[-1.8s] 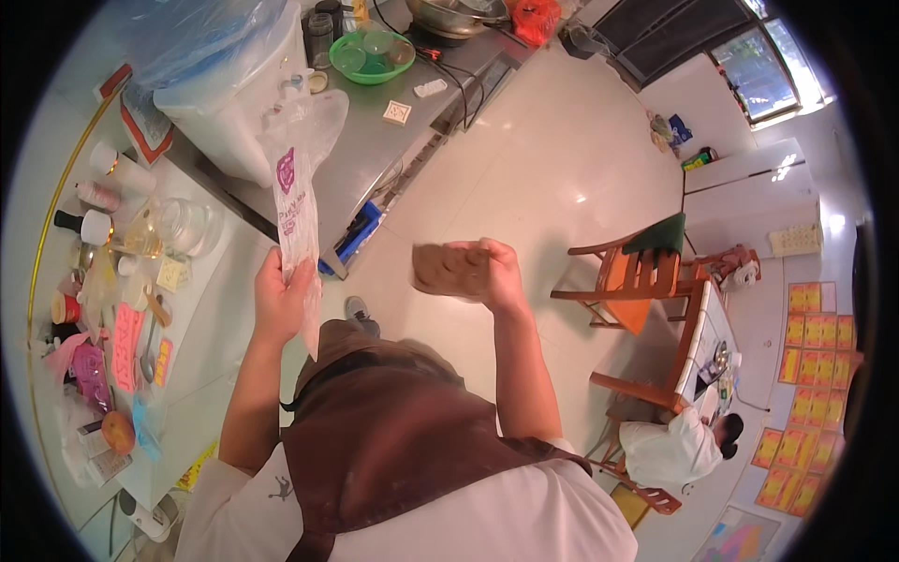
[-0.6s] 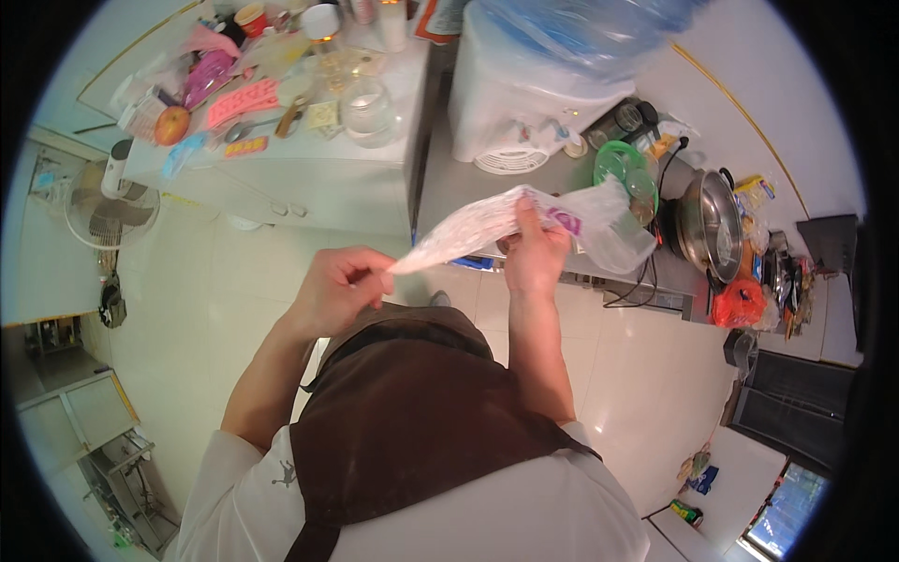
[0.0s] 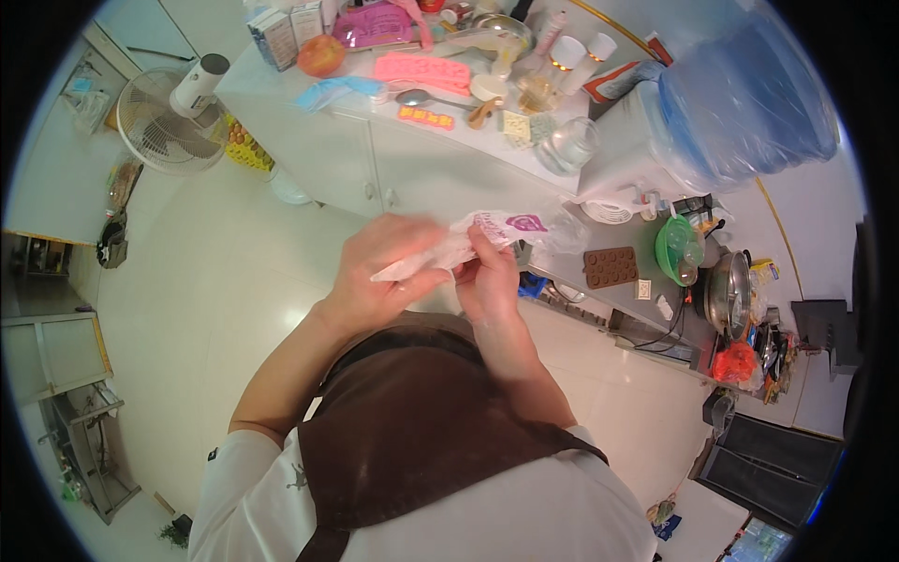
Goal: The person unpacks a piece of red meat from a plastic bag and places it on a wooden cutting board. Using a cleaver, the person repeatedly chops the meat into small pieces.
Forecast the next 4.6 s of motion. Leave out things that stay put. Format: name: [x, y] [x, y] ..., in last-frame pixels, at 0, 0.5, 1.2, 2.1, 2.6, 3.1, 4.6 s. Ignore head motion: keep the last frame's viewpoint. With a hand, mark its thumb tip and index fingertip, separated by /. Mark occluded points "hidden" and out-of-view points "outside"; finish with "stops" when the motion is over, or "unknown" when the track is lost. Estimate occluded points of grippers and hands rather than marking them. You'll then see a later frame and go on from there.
clear plastic bag with purple logo: [478, 236] [356, 246] [372, 230] [418, 208] [419, 214] [418, 214] [385, 11]
left hand: [422, 264]/[428, 234] [292, 257]/[297, 260] [316, 276]/[320, 268] [358, 227]/[347, 192] [337, 215]/[348, 184] [377, 226]/[392, 186] outside
right hand: [475, 227]/[473, 222] [375, 228]/[373, 222] [360, 238]/[361, 248] [405, 211]/[400, 216] [412, 214]/[408, 218] [414, 209]/[407, 210] [495, 76]/[477, 72]

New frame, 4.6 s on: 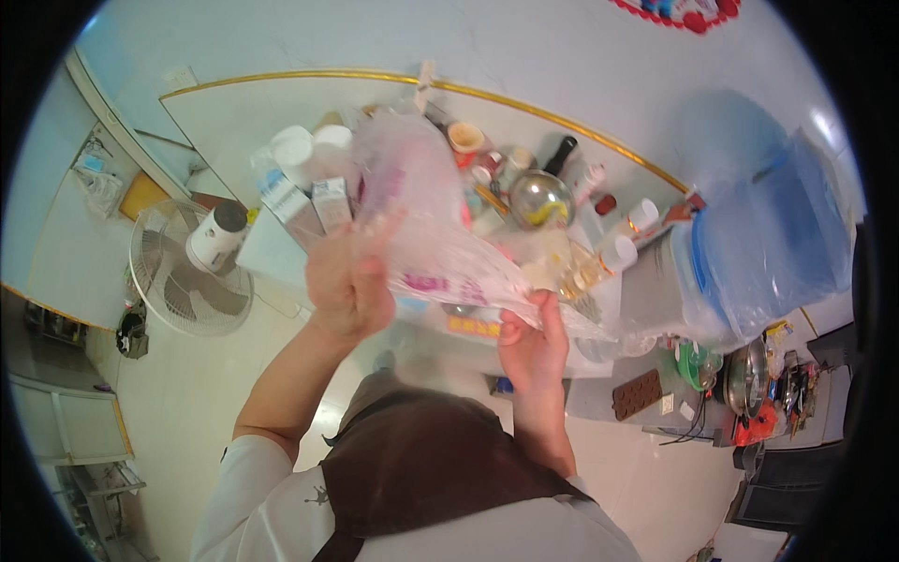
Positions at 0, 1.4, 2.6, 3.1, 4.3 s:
clear plastic bag with purple logo: [438, 253] [557, 150] [566, 185] [516, 153] [493, 136]
left hand: [365, 248]/[397, 211] [494, 144]/[488, 141] [505, 231]/[518, 169] [496, 189]/[494, 153] [481, 174]/[487, 156]
right hand: [551, 308]/[531, 299] [632, 225]/[657, 216] [502, 215]/[504, 219] [501, 190]/[512, 172] [524, 151]/[534, 128]

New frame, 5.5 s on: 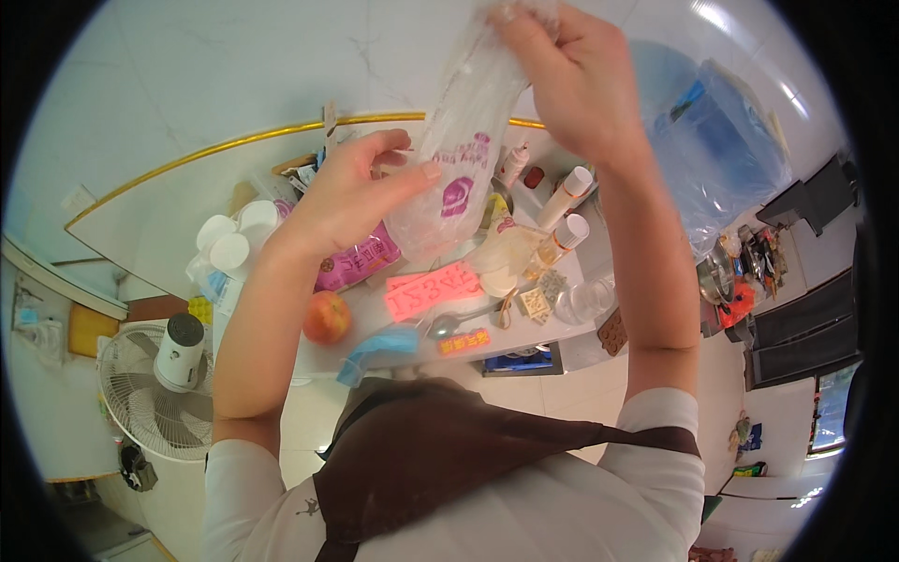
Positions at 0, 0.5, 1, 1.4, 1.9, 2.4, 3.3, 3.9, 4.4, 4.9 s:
clear plastic bag with purple logo: [461, 140] [466, 143] [418, 141] [422, 148] [431, 144] [464, 97] [528, 93] [619, 150] [656, 383] [645, 458]
left hand: [431, 175]/[409, 145] [442, 197]/[417, 158] [412, 179]/[400, 167] [397, 176]/[396, 151] [411, 167]/[390, 130] [382, 107]/[375, 98] [481, 79]/[484, 84] [516, 122]/[502, 82] [651, 412]/[660, 398] [660, 460]/[669, 447]
right hand: [515, 10]/[509, 33] [485, 28]/[496, 44] [452, 208]/[458, 157] [468, 199]/[460, 160] [455, 151]/[451, 152] [488, 106]/[481, 106] [584, 102]/[575, 110] [653, 165]/[635, 158] [660, 442]/[668, 426] [665, 488]/[664, 483]

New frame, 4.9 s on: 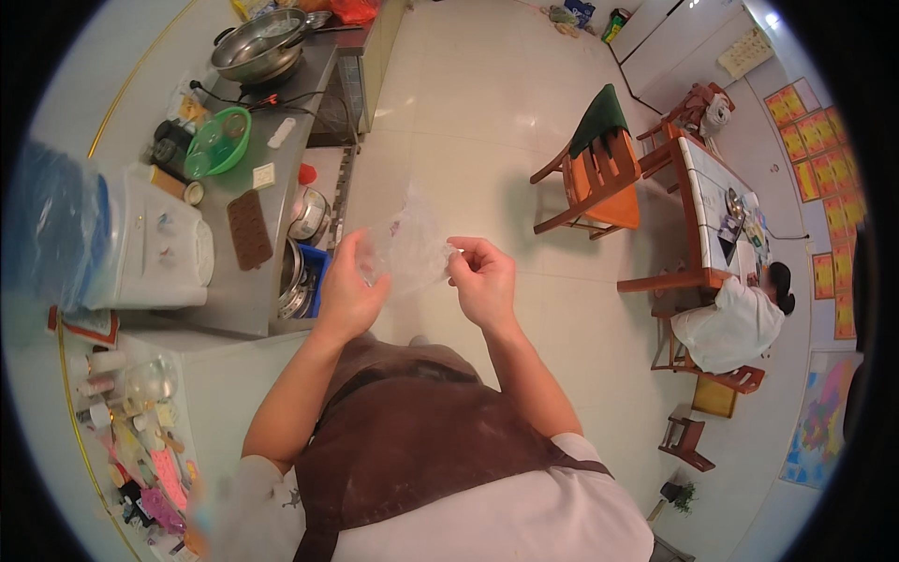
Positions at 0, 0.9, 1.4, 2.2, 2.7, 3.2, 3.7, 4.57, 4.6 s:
clear plastic bag with purple logo: [407, 250] outside [268, 18] [269, 28] stops
small steel bowl: hidden [311, 20] [311, 20] outside outside outside outside outside outside
red plastic bag: [351, 10] [351, 10] [351, 10] [351, 10] [355, 82] [349, 74] [351, 2] stops
left hand: [383, 267]/[368, 245] outside [294, 13]/[279, 22] outside [337, 81]/[338, 92] [333, 56]/[338, 69] outside outside outside
right hand: [454, 255]/[449, 248] [517, 74]/[517, 78] [445, 4]/[445, 6] outside outside outside outside outside outside

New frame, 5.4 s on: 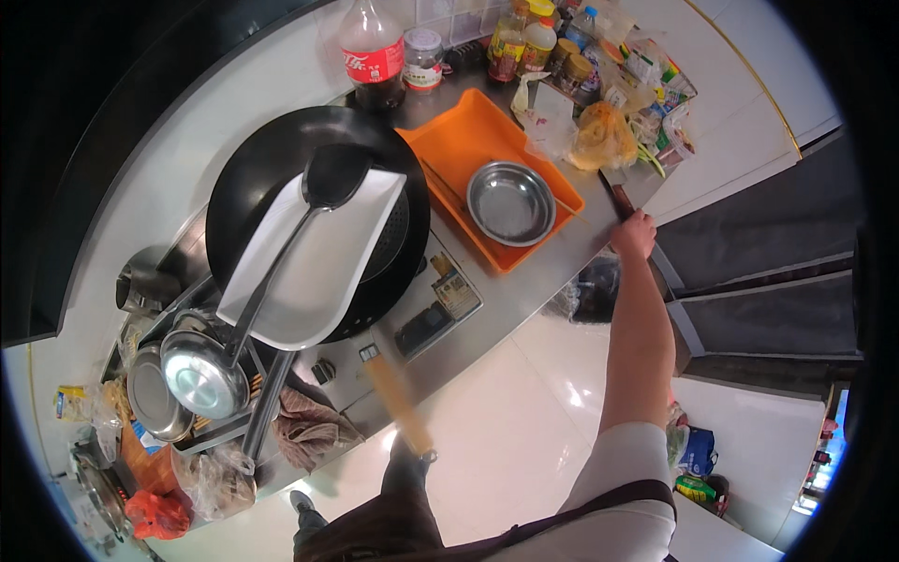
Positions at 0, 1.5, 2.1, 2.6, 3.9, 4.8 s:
cleaver with wooden handle: [617, 198] [274, 548] [411, 540] [295, 547] outside outside
pinkish-brown dishcloth: [309, 429] [309, 429] [312, 428] [285, 531] outside outside
left hand: [280, 557]/[271, 551] [261, 541]/[262, 531] [319, 453]/[313, 436] [257, 522]/[269, 519] outside outside
right hand: [618, 227]/[634, 215] outside/[338, 558] outside/[448, 560] outside outside outside

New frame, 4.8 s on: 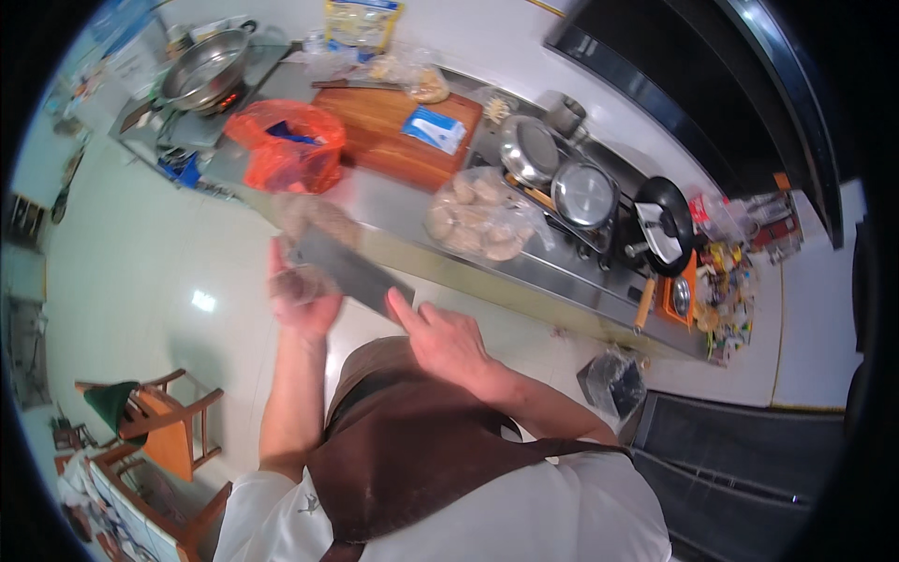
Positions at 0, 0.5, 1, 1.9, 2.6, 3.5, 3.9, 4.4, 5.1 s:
cleaver with wooden handle: [351, 274] [590, 330] [436, 189] [380, 160] [376, 173] [376, 173] [371, 163] [377, 187] [621, 377]
pinkish-brown dishcloth: [309, 246] [552, 278] [557, 260] stops
blue and white packet: [434, 129] [434, 129] [434, 129] [469, 97] [470, 84] stops
wooden cutting board: [396, 133] [396, 133] [396, 133] [396, 133] [385, 147] [367, 149] stops
clear bag of pastries: [407, 74] [407, 74] [407, 74] [407, 74] [407, 74] [448, 87] [434, 79] stops
left hand: [274, 244]/[307, 215] [559, 263]/[556, 266] [442, 199]/[451, 202] [383, 151]/[383, 160] [313, 135]/[301, 140] [222, 319]/[228, 327] [278, 289]/[283, 297] [298, 306]/[297, 313] [409, 320]/[406, 327]
right hand: [422, 331]/[402, 297] [568, 374]/[579, 356] [470, 228]/[470, 203] [476, 95]/[482, 95] [458, 148]/[484, 156] [469, 80]/[487, 74] [368, 178]/[379, 167] [403, 216]/[411, 207] [616, 401]/[607, 411]

